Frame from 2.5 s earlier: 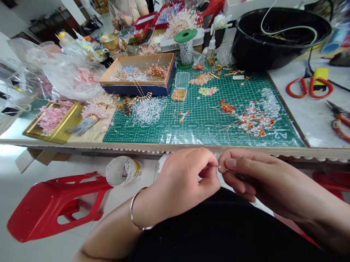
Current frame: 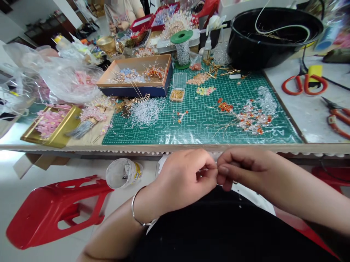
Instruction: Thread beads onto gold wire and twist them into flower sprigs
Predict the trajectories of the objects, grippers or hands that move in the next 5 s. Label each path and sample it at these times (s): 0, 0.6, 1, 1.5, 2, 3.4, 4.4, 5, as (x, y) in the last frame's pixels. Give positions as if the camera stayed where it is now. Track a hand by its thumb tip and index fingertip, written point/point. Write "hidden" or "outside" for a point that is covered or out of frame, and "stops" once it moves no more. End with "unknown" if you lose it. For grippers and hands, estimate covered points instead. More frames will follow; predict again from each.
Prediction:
clear-beaded wire sprig: (218, 172) (251, 174) (245, 175) (237, 171) (239, 171) (257, 141) (229, 162) (240, 164)
small orange-beaded wire sprig: (182, 116) (182, 116) (182, 116) (182, 116) (182, 116) (185, 112) (239, 146) (242, 148)
left hand: (210, 171)/(211, 176) (183, 142)/(193, 133) (221, 162)/(223, 161) (214, 158)/(218, 164) (214, 162)/(224, 167) (185, 115)/(181, 117) (236, 147)/(240, 148) (232, 153)/(239, 149)
right hand: (215, 168)/(220, 180) (221, 161)/(232, 170) (218, 159)/(227, 172) (230, 150)/(223, 164) (240, 144)/(234, 155) (261, 135)/(261, 152) (239, 156)/(248, 177) (242, 151)/(244, 162)

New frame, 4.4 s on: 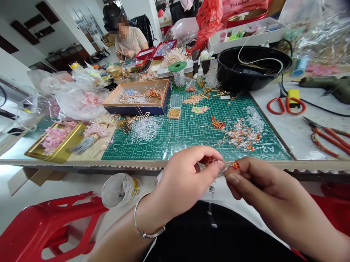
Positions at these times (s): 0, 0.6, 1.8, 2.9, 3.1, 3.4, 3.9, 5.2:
clear-beaded wire sprig: (218, 180) (227, 183) (225, 176) (225, 186) (228, 185) (227, 175) (217, 168) (224, 205)
small orange-beaded wire sprig: (225, 164) (229, 166) (227, 166) (226, 176) (227, 174) (227, 166) (223, 161) (229, 203)
left hand: (223, 166)/(226, 167) (219, 172)/(226, 167) (222, 171)/(225, 177) (215, 171)/(218, 180) (212, 172)/(215, 177) (218, 181)/(215, 187) (218, 183)/(217, 186) (216, 180)/(213, 184)
right hand: (225, 174)/(235, 195) (229, 169)/(232, 180) (226, 170)/(223, 174) (225, 170)/(228, 182) (225, 169)/(228, 178) (228, 163)/(233, 175) (225, 159)/(227, 167) (220, 188)/(227, 201)

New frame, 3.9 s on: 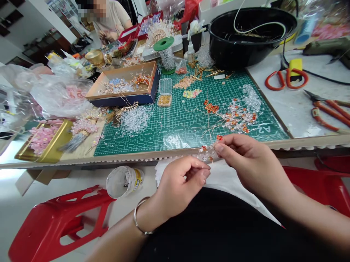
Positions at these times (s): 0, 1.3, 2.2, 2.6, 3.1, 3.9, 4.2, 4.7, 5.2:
clear-beaded wire sprig: (207, 155) (214, 192) (217, 198) (212, 177) (210, 166) (202, 165) (200, 161) (208, 201) (210, 193)
small orange-beaded wire sprig: (213, 147) (219, 191) (217, 186) (213, 166) (212, 160) (203, 158) (201, 157) (207, 191) (210, 184)
left hand: (208, 171)/(207, 173) (204, 169)/(203, 172) (217, 193)/(203, 190) (217, 174)/(212, 179) (207, 170)/(204, 177) (211, 166)/(209, 180) (218, 183)/(216, 199) (202, 165)/(196, 170) (211, 172)/(205, 178)
right hand: (215, 144)/(218, 153) (210, 176)/(218, 187) (212, 177)/(217, 190) (211, 159)/(218, 170) (210, 154)/(217, 168) (207, 157)/(209, 165) (209, 157)/(211, 161) (210, 184)/(221, 195) (212, 178)/(221, 189)

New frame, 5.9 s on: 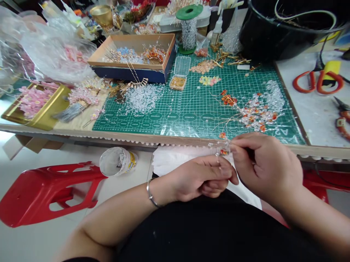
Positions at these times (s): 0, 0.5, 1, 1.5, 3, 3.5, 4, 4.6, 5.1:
clear-beaded wire sprig: (223, 149) (223, 150) (225, 164) (225, 175) (226, 167) (221, 166) (221, 164) (221, 152) (215, 135)
small orange-beaded wire sprig: (223, 145) (220, 145) (222, 169) (226, 172) (225, 162) (221, 162) (221, 163) (219, 156) (212, 139)
left hand: (242, 177)/(231, 186) (210, 165)/(209, 176) (220, 152)/(214, 155) (238, 169)/(210, 166) (229, 172)/(228, 173) (232, 171)/(222, 169) (232, 168)/(218, 163) (216, 156)/(213, 158) (200, 142)/(209, 143)
right hand: (229, 147)/(231, 158) (229, 155)/(226, 159) (235, 170)/(232, 173) (235, 176)/(231, 187) (233, 159)/(229, 162) (229, 161)/(226, 168) (224, 161)/(223, 170) (266, 168)/(253, 160) (205, 156)/(197, 161)

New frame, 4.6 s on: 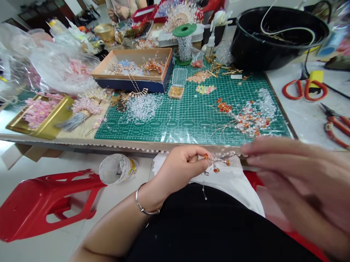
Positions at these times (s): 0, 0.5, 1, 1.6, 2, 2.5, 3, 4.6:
clear-beaded wire sprig: (219, 158) (212, 143) (214, 156) (210, 157) (211, 154) (212, 152) (207, 154) (214, 159)
small orange-beaded wire sprig: (217, 162) (209, 146) (209, 157) (205, 157) (205, 150) (205, 149) (202, 152) (211, 158)
left hand: (214, 162)/(211, 164) (199, 149)/(207, 149) (204, 157)/(206, 160) (200, 157)/(205, 161) (198, 151)/(203, 155) (197, 151)/(200, 156) (197, 152)/(202, 154) (205, 159)/(211, 164)
right hand: (258, 173)/(245, 166) (203, 163)/(196, 167) (229, 159)/(232, 169) (215, 155)/(210, 155) (207, 158)/(215, 155) (206, 154)/(211, 151) (207, 154)/(208, 155) unknown

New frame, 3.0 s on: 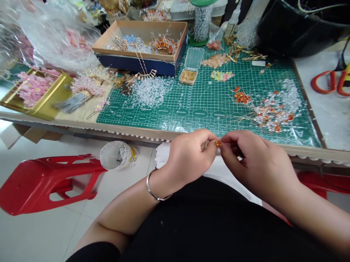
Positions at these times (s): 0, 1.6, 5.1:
clear-beaded wire sprig: (223, 146) (233, 152) hidden
small orange-beaded wire sprig: (218, 144) (229, 150) hidden
left hand: (212, 143)/(217, 146) (223, 151)/(228, 157) (245, 192)/(241, 194)

